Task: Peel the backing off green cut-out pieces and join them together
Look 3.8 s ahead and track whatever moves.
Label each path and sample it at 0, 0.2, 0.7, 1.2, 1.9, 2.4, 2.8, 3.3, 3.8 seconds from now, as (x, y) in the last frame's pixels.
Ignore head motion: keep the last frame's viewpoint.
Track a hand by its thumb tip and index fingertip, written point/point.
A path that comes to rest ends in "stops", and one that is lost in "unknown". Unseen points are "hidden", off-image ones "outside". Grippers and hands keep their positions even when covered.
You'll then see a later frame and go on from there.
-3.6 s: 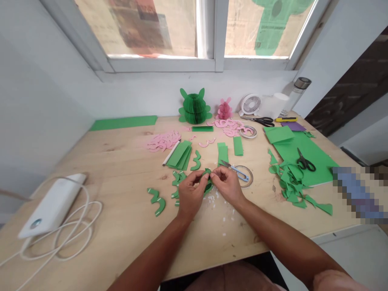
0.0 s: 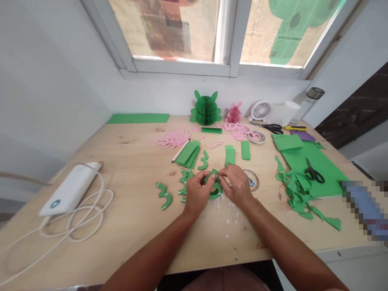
green wavy paper cut-out: (215, 184) (215, 184) (214, 184) (214, 182) (214, 181) (218, 176) (217, 173) stops
right hand: (221, 176)/(219, 178) (221, 177)/(219, 179) (221, 178)/(220, 182) (232, 171)/(229, 171) (219, 176)/(219, 179) (223, 171)/(225, 174) (220, 174)/(227, 179) stops

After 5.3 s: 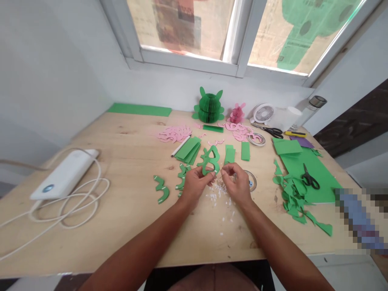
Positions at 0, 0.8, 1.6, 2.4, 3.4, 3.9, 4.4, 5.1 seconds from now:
green wavy paper cut-out: (210, 161) (214, 163) (213, 163) (216, 163) (213, 163) (209, 160) (213, 162) (216, 168)
left hand: (217, 173)/(214, 174) (217, 176)/(216, 180) (217, 176)/(216, 177) (215, 176)/(216, 176) (216, 175)/(215, 174) (216, 172)/(212, 169) (219, 175)/(216, 173) (212, 165)/(216, 171)

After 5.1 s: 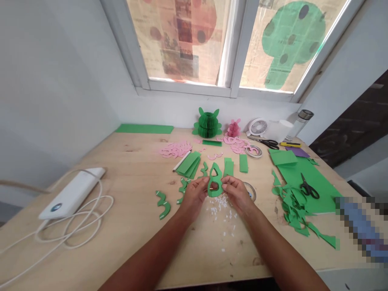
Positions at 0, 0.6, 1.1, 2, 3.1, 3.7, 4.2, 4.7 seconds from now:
green wavy paper cut-out: (215, 180) (213, 183) (218, 190) (219, 193) (220, 194) (216, 183) (222, 176) (222, 176)
left hand: (210, 178)/(215, 184) (212, 181)/(212, 184) (218, 188)/(219, 192) (220, 192)/(218, 196) (221, 191)/(220, 195) (215, 182)/(215, 183) (220, 189)/(218, 185) (220, 189)/(219, 186)

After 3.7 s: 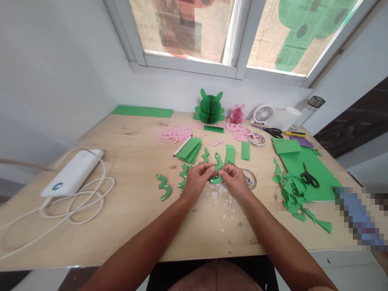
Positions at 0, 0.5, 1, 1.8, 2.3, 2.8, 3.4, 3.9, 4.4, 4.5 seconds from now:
green wavy paper cut-out: (218, 169) (224, 162) (224, 162) (221, 159) (222, 158) (221, 158) (217, 161) (209, 169) (210, 175) (212, 178)
left hand: (217, 168)/(216, 169) (222, 174)/(219, 171) (222, 174)/(220, 172) (218, 170)/(217, 171) (219, 171)/(217, 172) (217, 170)/(215, 171) (212, 165)/(212, 165) (207, 162)/(205, 158) (214, 168)/(211, 167) (216, 171)/(214, 170)
right hand: (219, 171)/(222, 175) (225, 166)/(227, 170) (225, 166)/(227, 170) (221, 169)/(223, 172) (220, 171)/(226, 176) (220, 171)/(226, 177) (218, 173)/(222, 177) (211, 181)/(220, 186) (224, 172)/(222, 174) (223, 174)/(221, 176)

